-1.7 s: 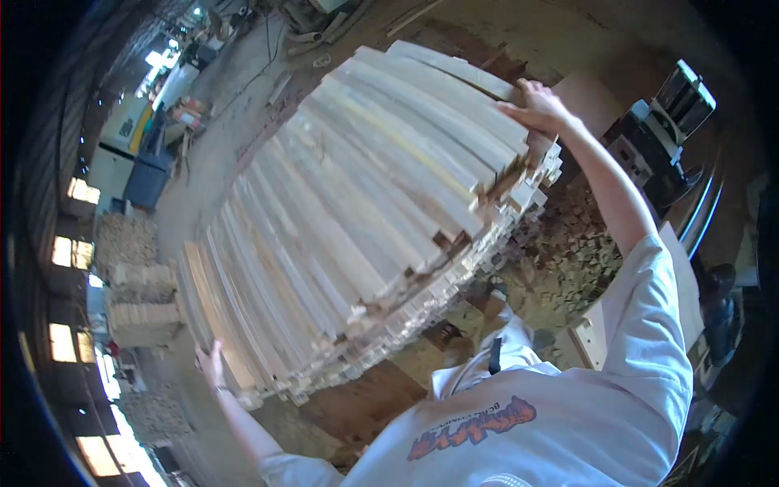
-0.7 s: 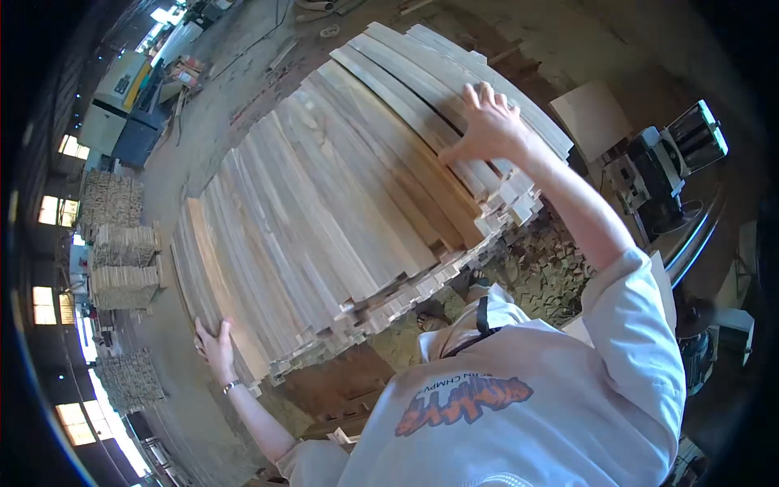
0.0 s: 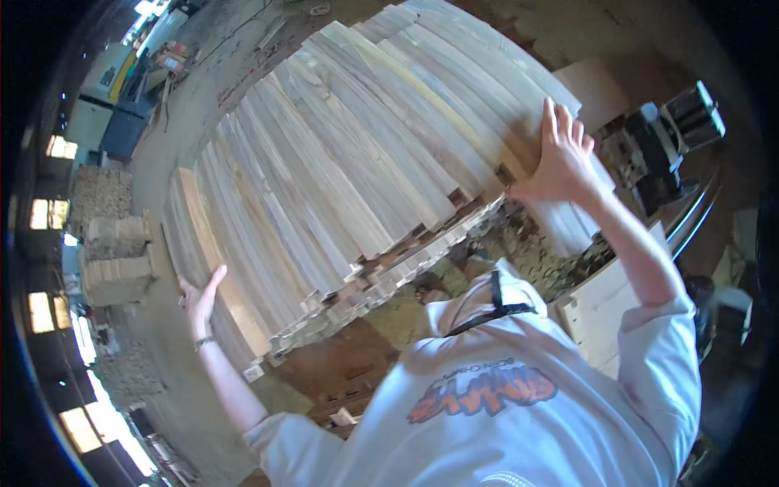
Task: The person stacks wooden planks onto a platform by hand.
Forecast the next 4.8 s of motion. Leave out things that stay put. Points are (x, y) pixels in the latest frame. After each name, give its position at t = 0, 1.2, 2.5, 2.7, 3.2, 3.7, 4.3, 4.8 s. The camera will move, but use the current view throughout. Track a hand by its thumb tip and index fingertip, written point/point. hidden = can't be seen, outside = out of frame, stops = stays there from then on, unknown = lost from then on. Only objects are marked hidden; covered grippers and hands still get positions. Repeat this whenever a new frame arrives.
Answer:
bundle of wooden planks: (548, 152) (614, 389) (608, 348) (600, 347) (601, 342) stops
bundle of wooden planks: (207, 270) (429, 247) (641, 327) stops
left hand: (220, 270)/(179, 274) (377, 399)/(364, 308) (635, 338)/(659, 325) (645, 299)/(651, 284) (577, 283)/(570, 277) (597, 274)/(590, 266) (603, 259)/(598, 260) (598, 277)/(589, 270)
right hand: (518, 185)/(553, 101) (617, 432)/(605, 385) (605, 404)/(604, 408) (608, 398)/(596, 403) (596, 408)/(593, 402) (616, 392)/(610, 387) (628, 386)/(618, 385) (630, 383)/(618, 387)

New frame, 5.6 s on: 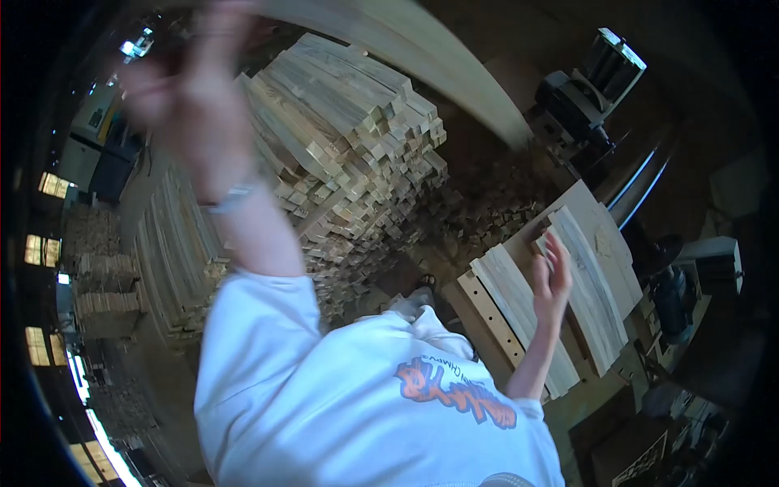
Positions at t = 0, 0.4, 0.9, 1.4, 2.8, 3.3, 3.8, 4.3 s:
bundle of wooden planks: (588, 286) (588, 286) (574, 292) (560, 300) (556, 296) stops
single wooden plank: hidden hidden (307, 126) (330, 133) (585, 283) stops
left hand: (246, 2)/outside (304, 156)/(322, 113) (306, 172)/(327, 140) (342, 138)/(346, 107) (490, 232)/(488, 229) (499, 242)/(499, 243) (507, 231)/(501, 232) (523, 206)/(524, 215)
right hand: (538, 258)/(551, 235) (503, 296)/(509, 286) (575, 267)/(596, 268) (535, 264)/(569, 254) (576, 371)/(570, 374) (575, 372)/(568, 371) (590, 360)/(585, 360) (604, 352)/(593, 352)

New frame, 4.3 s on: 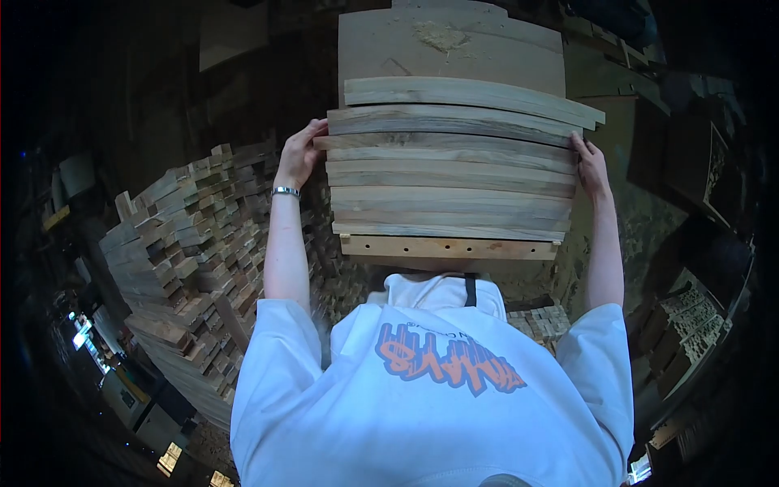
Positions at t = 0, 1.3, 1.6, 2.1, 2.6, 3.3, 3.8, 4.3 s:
bundle of wooden planks: (453, 201) (453, 201) (453, 201) (461, 189) (461, 53) outside outside outside
bundle of wooden planks: (453, 134) (455, 138) (470, 136) (458, 124) outside outside outside outside
sliding saw table with wooden fence: (453, 128) (453, 128) (453, 128) (458, 122) (457, 10) outside outside outside
single wooden plank: (472, 94) (459, 96) (472, 98) (465, 81) outside outside outside outside
left hand: (309, 121)/(327, 118) (322, 106)/(327, 104) (357, 116)/(344, 96) (484, 98)/(468, 70) outside outside outside outside
right hand: (578, 133)/(567, 137) (573, 123)/(565, 122) (564, 142)/(599, 138) (435, 221)/(462, 190) (438, 58)/(465, 29) outside outside outside

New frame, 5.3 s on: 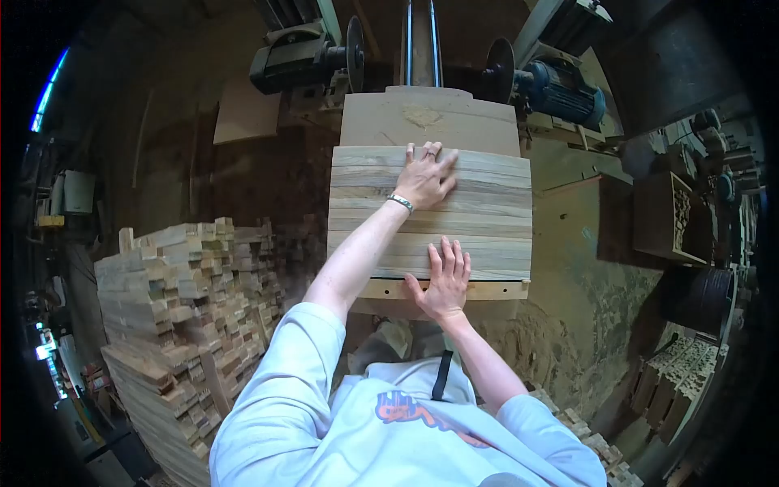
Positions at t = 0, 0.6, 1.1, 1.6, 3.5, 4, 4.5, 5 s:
bundle of wooden planks: (428, 247) (430, 288) (435, 291) (468, 292) outside outside outside outside
bundle of wooden planks: (431, 185) (426, 211) (427, 238) (372, 432) outside outside outside outside
sliding saw table with wooden fence: (428, 195) (435, 228) (435, 228) (435, 228) hidden hidden hidden hidden
single wooden plank: (431, 156) (429, 185) hidden hidden hidden hidden hidden hidden
left hand: (453, 180)/(451, 151) (430, 248)/(446, 187) (436, 250)/(442, 199) outside/(331, 453) outside unknown
right hand: (410, 276)/(434, 245) (484, 225)/(515, 198) (449, 309)/(440, 256) (416, 308)/(390, 254) outside unknown

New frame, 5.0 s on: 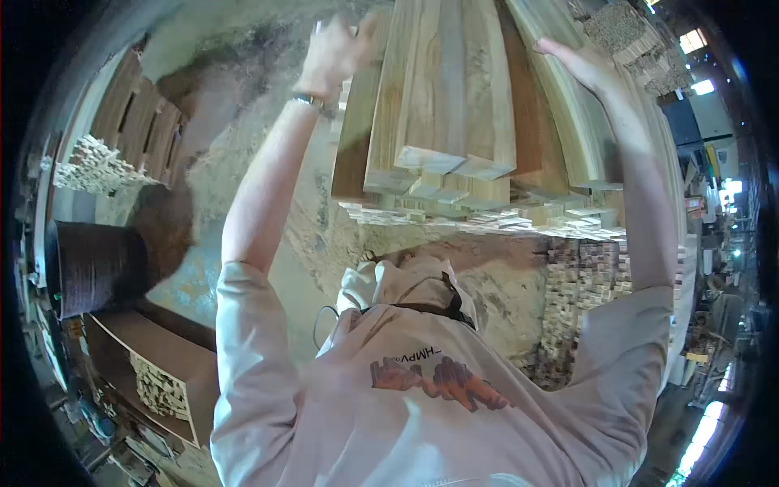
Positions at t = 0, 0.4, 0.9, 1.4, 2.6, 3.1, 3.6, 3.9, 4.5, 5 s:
bundle of wooden planks: (566, 85) (551, 93) (549, 84) (599, 67) hidden hidden (393, 77) (389, 78) (433, 21) (700, 197)
bundle of wooden planks: (438, 85) (452, 70) (413, 79) (432, 166) (432, 166) (432, 166) (432, 166) (432, 166) hidden hidden
left hand: (372, 25)/(352, 32) outside (363, 14)/(375, 28) outside unknown
right hand: (536, 49)/(553, 45) (533, 45)/(569, 46) (531, 44)/(545, 47) (628, 7)/(598, 6) unknown

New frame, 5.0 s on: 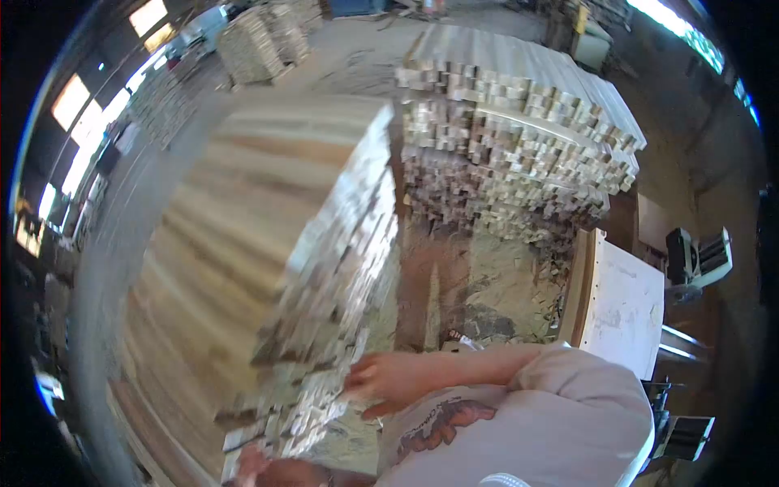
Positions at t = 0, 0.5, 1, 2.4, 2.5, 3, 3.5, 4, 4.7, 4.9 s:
bundle of wooden planks: hidden (571, 60) (573, 66) (622, 117) (630, 136) (656, 263) (640, 265) (641, 296) (605, 304) (621, 295)
bundle of wooden planks: hidden hidden (545, 49) (539, 78) (532, 81) (536, 83) (564, 75) (666, 256) (618, 321) (618, 321)
left hand: (285, 480)/(253, 459) (510, 133)/(510, 121) (544, 80)/(544, 74) (560, 77)/(535, 61) (561, 72)/(539, 58) (565, 85)/(546, 68) (586, 66)/(578, 71) (680, 224)/(687, 246) (652, 281)/(658, 283) (611, 238)/(607, 240)
right hand: (369, 417)/(340, 394) (553, 153)/(562, 135) (564, 86)/(588, 86) (621, 165)/(613, 165) (626, 182)/(618, 188) (623, 302)/(647, 297) (605, 293)/(632, 298) (608, 283)/(629, 307) (586, 371)/(572, 369) (587, 367)/(571, 370)

